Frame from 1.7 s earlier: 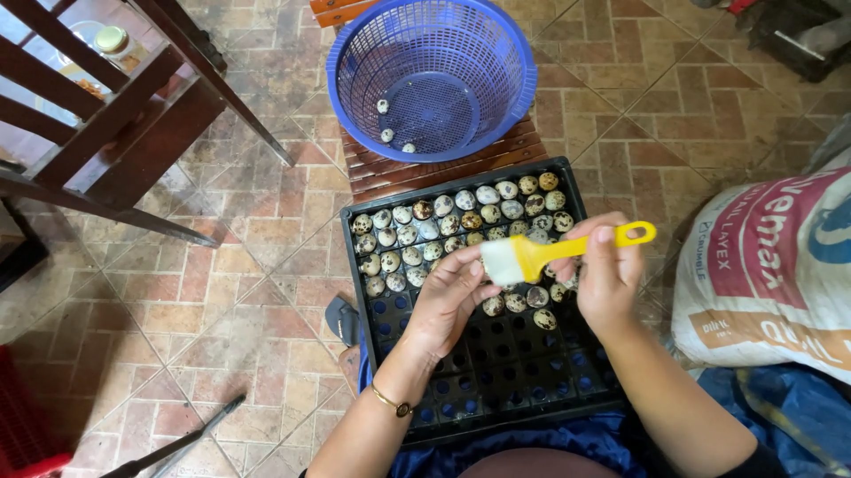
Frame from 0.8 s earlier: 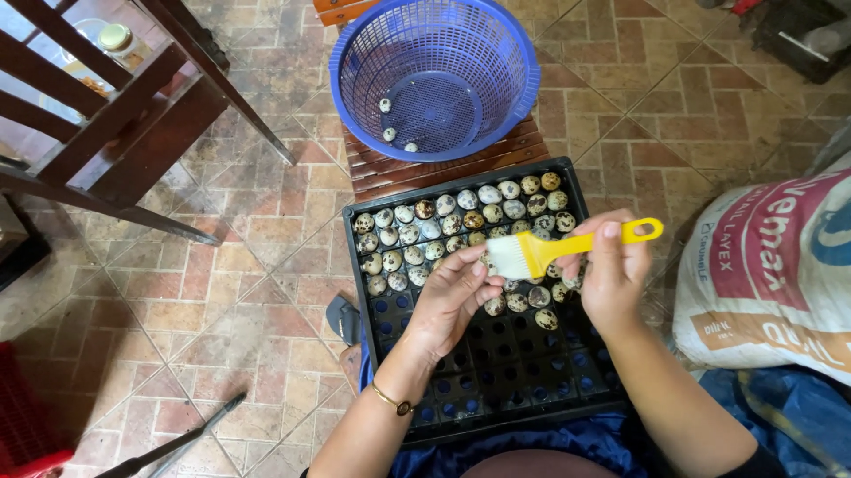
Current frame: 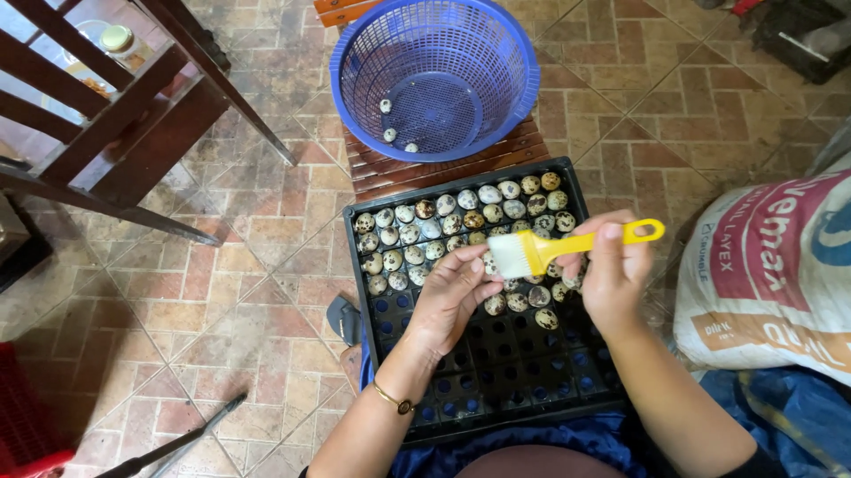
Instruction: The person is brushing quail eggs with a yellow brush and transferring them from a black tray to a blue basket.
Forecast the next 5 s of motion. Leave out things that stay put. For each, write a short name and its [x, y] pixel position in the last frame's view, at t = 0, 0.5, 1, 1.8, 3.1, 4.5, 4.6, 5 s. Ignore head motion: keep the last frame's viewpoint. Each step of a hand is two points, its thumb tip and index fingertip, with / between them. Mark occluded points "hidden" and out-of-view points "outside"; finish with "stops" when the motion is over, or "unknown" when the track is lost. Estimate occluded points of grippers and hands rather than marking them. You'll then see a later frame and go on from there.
yellow brush with white bristles: [565, 246] [559, 248] [552, 254] [570, 247] [565, 256] [545, 310] [548, 308] [619, 266]
speckled quail egg: [491, 264] [487, 264] [483, 266] [489, 259] [494, 269] hidden hidden [456, 141]
left hand: [480, 261]/[488, 245] [480, 260]/[489, 241] [479, 260]/[487, 243] [479, 263]/[485, 243] [485, 278]/[489, 258] [375, 175]/[382, 176] [376, 172]/[384, 171] [486, 223]/[489, 220]
right hand: [612, 229]/[579, 237] [605, 229]/[574, 240] [599, 232]/[568, 241] [618, 230]/[582, 237] [613, 239]/[580, 247] [573, 287]/[548, 300] [577, 286]/[553, 298] [675, 249]/[636, 256]

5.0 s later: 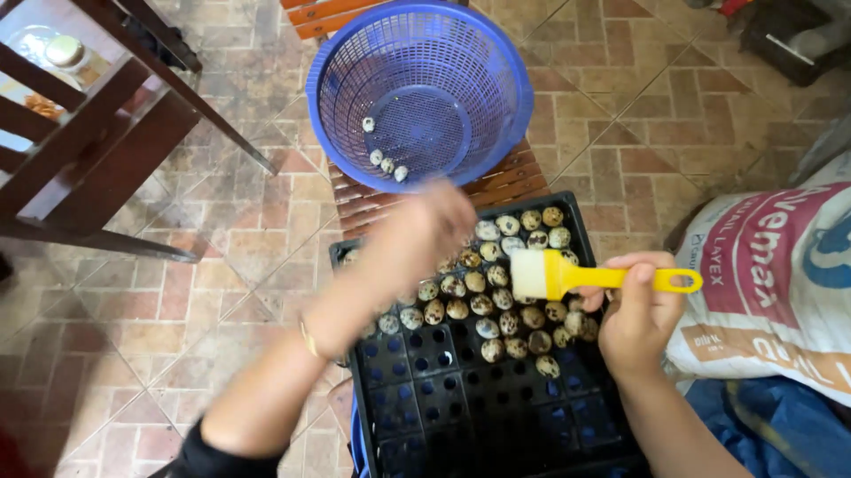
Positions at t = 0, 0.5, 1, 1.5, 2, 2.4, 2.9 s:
yellow brush with white bristles: [594, 278] [585, 245] [586, 256] [557, 264] [574, 259] [577, 262] [561, 260]
speckled quail egg: [492, 351] [497, 319] [502, 288] [487, 283] [491, 276] stops
left hand: [465, 233]/[468, 230] [502, 320]/[496, 314] [504, 290]/[492, 270] [485, 279]/[483, 260] [484, 279]/[487, 253] stops
right hand: [648, 263]/[612, 268] [630, 232]/[599, 236] [643, 230]/[608, 237] [608, 239]/[576, 250] [630, 240]/[592, 246] [634, 242]/[597, 249] [611, 239]/[579, 248]

